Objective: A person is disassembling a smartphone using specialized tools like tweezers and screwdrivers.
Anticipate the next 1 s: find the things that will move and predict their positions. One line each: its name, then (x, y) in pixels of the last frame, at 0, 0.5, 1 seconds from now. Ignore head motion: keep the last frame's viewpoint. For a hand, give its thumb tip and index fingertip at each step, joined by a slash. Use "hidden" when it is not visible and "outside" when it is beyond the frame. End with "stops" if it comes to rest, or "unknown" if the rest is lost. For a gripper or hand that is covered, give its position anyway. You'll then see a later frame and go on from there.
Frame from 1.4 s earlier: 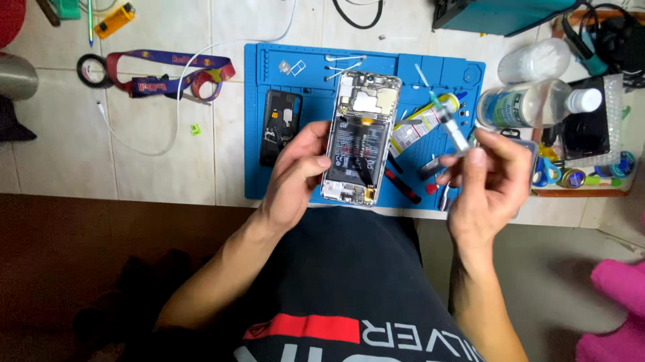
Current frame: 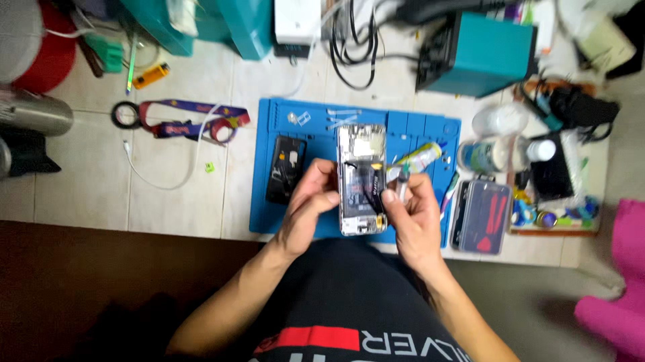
opened smartphone with exposed battery: (362, 180) (346, 192) (344, 190)
small syringe with teal tip: (402, 183) (406, 195) (417, 193)
left hand: (337, 196)/(343, 173) (309, 169)/(375, 170) (336, 211)/(351, 145)
right hand: (389, 193)/(395, 188) (388, 202)/(382, 195) (396, 202)/(391, 205)

